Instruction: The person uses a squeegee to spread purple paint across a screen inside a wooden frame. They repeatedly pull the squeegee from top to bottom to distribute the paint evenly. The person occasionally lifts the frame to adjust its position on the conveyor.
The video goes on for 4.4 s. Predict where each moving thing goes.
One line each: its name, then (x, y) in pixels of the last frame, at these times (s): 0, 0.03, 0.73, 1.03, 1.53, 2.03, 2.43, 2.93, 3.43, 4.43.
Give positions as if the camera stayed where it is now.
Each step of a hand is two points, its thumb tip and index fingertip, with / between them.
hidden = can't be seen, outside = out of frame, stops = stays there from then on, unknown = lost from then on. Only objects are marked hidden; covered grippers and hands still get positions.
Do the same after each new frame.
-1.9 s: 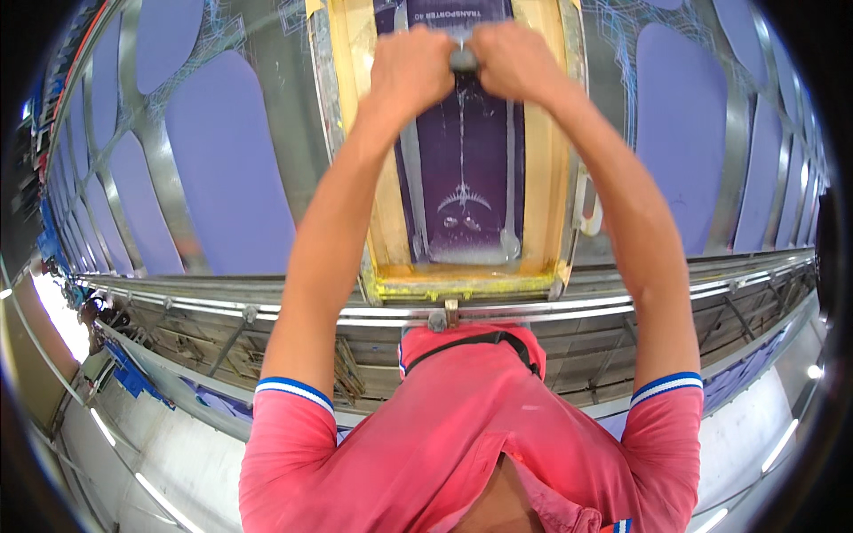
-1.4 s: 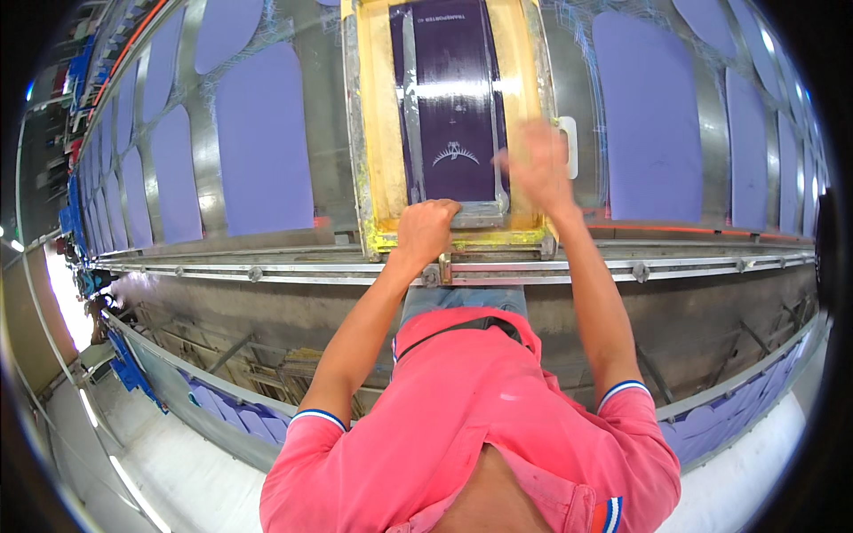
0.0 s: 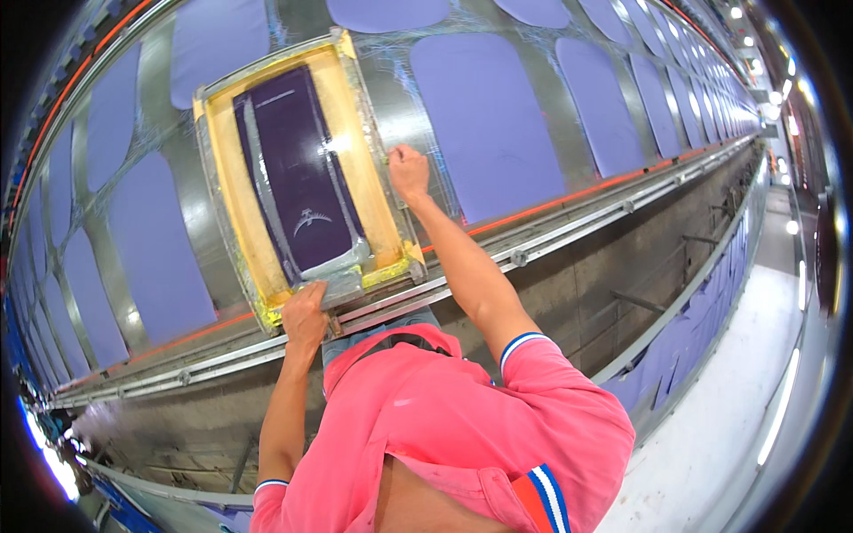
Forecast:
wooden screen printing frame: (301, 173) (297, 176) (301, 179) (301, 179) (301, 179) (301, 179) (301, 179) (301, 179) (243, 189) (175, 239)
grey squeegee: (333, 281) (329, 282) (282, 62) (288, 122) (323, 257) (280, 67) (299, 173) (334, 272) (274, 290) (194, 316)
left hand: (315, 306)/(322, 283) (312, 303)/(319, 280) (266, 72)/(274, 62) (270, 133)/(281, 119) (308, 262)/(316, 252) (263, 77)/(270, 72) (285, 185)/(291, 174) (321, 285)/(328, 270) (264, 304)/(268, 287) (187, 332)/(186, 316)
right hand: (393, 151)/(394, 153) (391, 151)/(392, 153) (293, 66)/(290, 60) (304, 117)/(301, 116) (339, 249)/(336, 247) (295, 67)/(299, 66) (317, 168)/(312, 166) (383, 168)/(397, 153) (338, 154)/(349, 170) (234, 213)/(248, 212)

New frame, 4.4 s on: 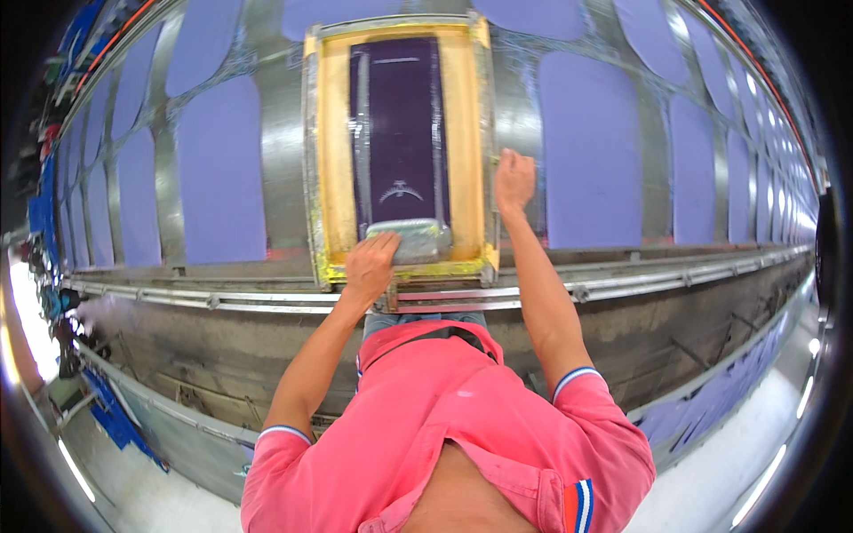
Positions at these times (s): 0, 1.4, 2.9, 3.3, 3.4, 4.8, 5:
wooden screen printing frame: (400, 144) (396, 142) (407, 145) (332, 140) (292, 145) (239, 172) (239, 172)
grey squeegee: (407, 240) (401, 240) (415, 249) (349, 252) (304, 251) (237, 71) (234, 73)
left hand: (384, 256)/(395, 237) (385, 243)/(389, 240) (398, 256)/(405, 248) (332, 261)/(343, 246) (288, 260)/(298, 245) (224, 82)/(231, 76) (221, 85)/(233, 74)
right hand: (504, 150)/(508, 154) (417, 240)/(414, 235) (513, 150)/(518, 159) (454, 131)/(455, 158) (396, 139)/(398, 162) (242, 81)/(244, 67) (243, 76)/(245, 72)

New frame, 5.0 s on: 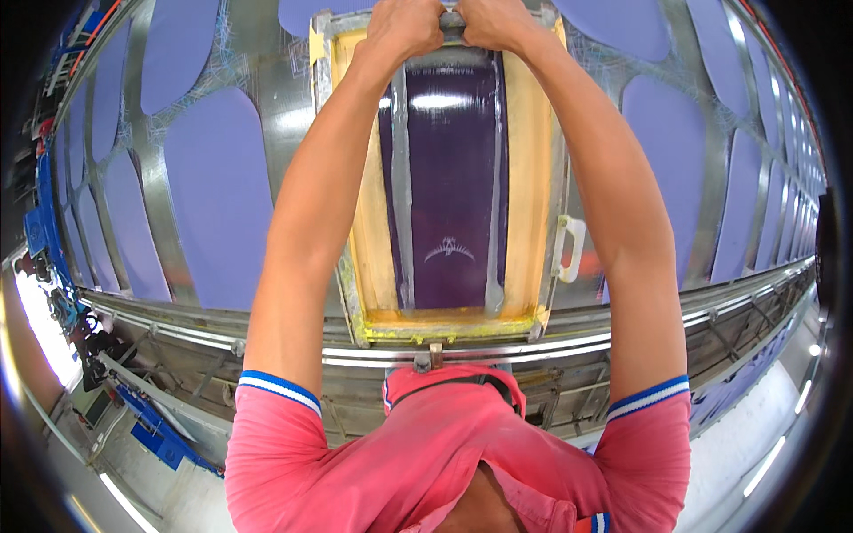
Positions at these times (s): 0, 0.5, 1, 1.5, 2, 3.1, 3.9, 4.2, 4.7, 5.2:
wooden screen printing frame: (445, 176) (445, 176) (445, 176) (445, 176) (445, 176) (265, 189) (270, 194) stops
grey squeegee: (450, 21) (450, 298) (452, 50) (451, 136) (451, 300) (274, 312) (247, 82) (244, 67) (273, 302) (245, 83)
left hand: (423, 33)/(438, 22) (434, 302)/(443, 295) (426, 59)/(434, 51) (425, 148)/(436, 137) (435, 309)/(446, 294) (259, 321)/(268, 307) (233, 91)/(245, 77) (225, 79)/(235, 67) (262, 304)/(265, 301) (232, 100)/(240, 89)
right hand: (475, 33)/(469, 26) (468, 298)/(464, 292) (475, 56)/(476, 53) (477, 142)/(470, 135) (521, 236)/(535, 211) (364, 198)/(373, 203) (244, 99)/(251, 72) (258, 68)/(265, 63) (286, 304)/(283, 297) (257, 87)/(261, 81)

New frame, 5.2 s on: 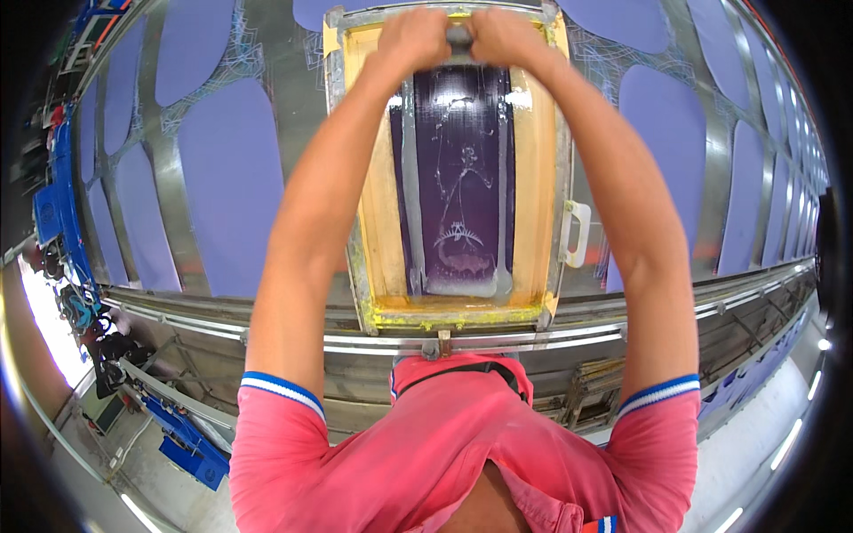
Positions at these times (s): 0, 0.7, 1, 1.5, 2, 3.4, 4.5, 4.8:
wooden screen printing frame: (452, 167) (452, 167) (452, 167) (362, 150) (272, 173) (281, 186) stops
grey squeegee: (458, 37) (459, 283) (462, 292) (377, 290) (274, 294) (246, 166) (249, 79) (252, 207)
left hand: (439, 50)/(443, 42) (443, 286)/(455, 275) (443, 301)/(456, 286) (357, 300)/(371, 282) (260, 302)/(269, 289) (233, 177)/(241, 168) (233, 87)/(239, 81) (241, 213)/(245, 208)
right hand: (479, 45)/(477, 41) (477, 283)/(473, 273) (552, 195)/(573, 179) (499, 172)/(499, 173) (360, 185)/(370, 191) (259, 167)/(259, 163) (262, 78)/(268, 73) (265, 206)/(263, 202)

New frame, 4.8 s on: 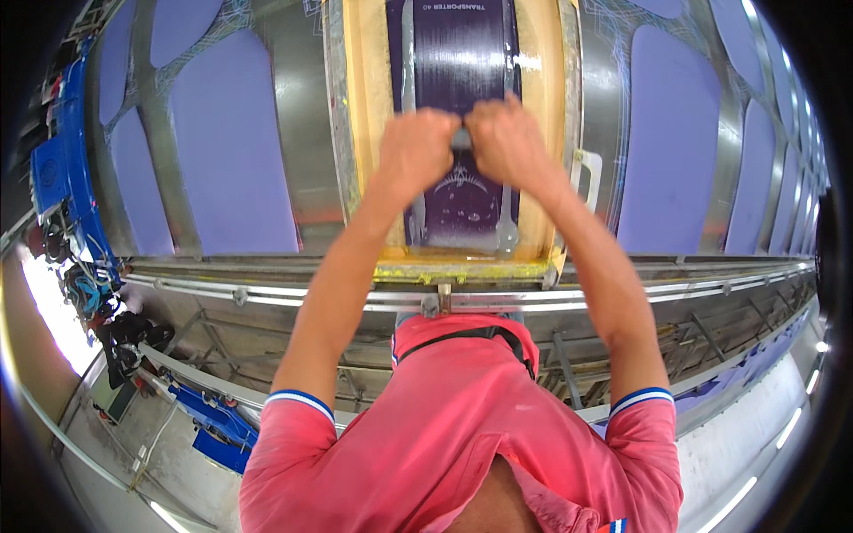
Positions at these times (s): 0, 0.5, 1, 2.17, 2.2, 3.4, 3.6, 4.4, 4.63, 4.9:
wooden screen printing frame: (454, 120) (454, 111) (360, 100) (253, 144) (253, 144) (253, 144) (253, 144) (253, 144) (254, 146) (268, 136)
grey squeegee: (461, 136) (464, 244) (371, 247) (237, 113) (235, 96) (244, 187) (229, 69) (259, 251) (267, 247) (270, 248)
left hand: (441, 142)/(447, 137) (444, 250)/(455, 236) (350, 255)/(362, 237) (226, 127)/(235, 110) (225, 109)/(235, 94) (230, 191)/(236, 184) (215, 79)/(223, 67) (253, 258)/(256, 250) (257, 252)/(263, 242) (257, 252)/(263, 241)
right hand: (485, 138)/(477, 132) (586, 136)/(597, 134) (506, 118)/(504, 127) (240, 97)/(254, 78) (226, 92)/(239, 71) (256, 184)/(258, 180) (239, 66)/(247, 61) (270, 257)/(270, 247) (316, 159)/(334, 138) (353, 119)/(371, 120)

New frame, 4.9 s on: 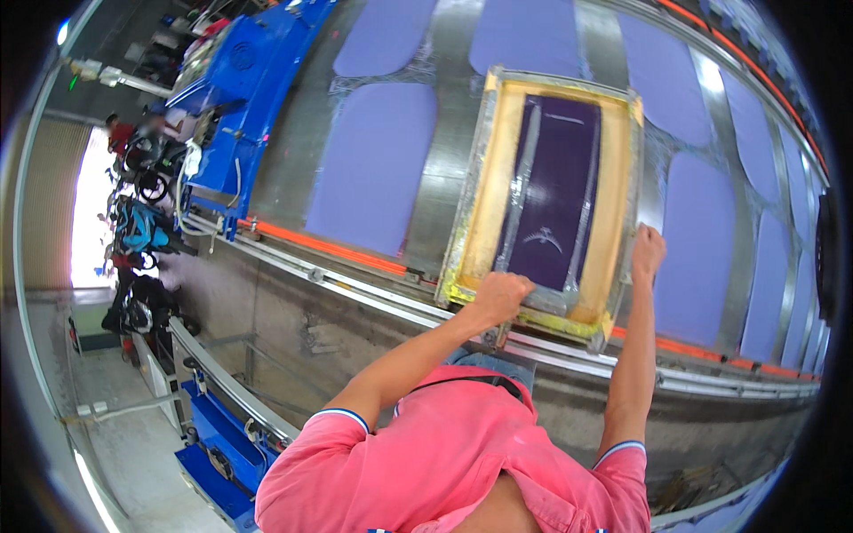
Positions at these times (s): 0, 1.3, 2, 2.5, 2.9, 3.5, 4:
wooden screen printing frame: (549, 203) (392, 161) stops
grey squeegee: (536, 296) (367, 217) (422, 73) (358, 234) (402, 109) (396, 130) (361, 229)
left hand: (516, 295)/(528, 288) (353, 222)/(363, 211) (403, 75)/(415, 71) (346, 236)/(357, 231) (386, 112)/(397, 107) (381, 132)/(390, 130) (344, 228)/(358, 223)
right hand: (644, 224)/(643, 231) (465, 171)/(477, 169) (431, 75)/(435, 72) (367, 241)/(368, 235) (411, 110)/(416, 109) (409, 134)/(411, 132) (405, 188)/(426, 168)

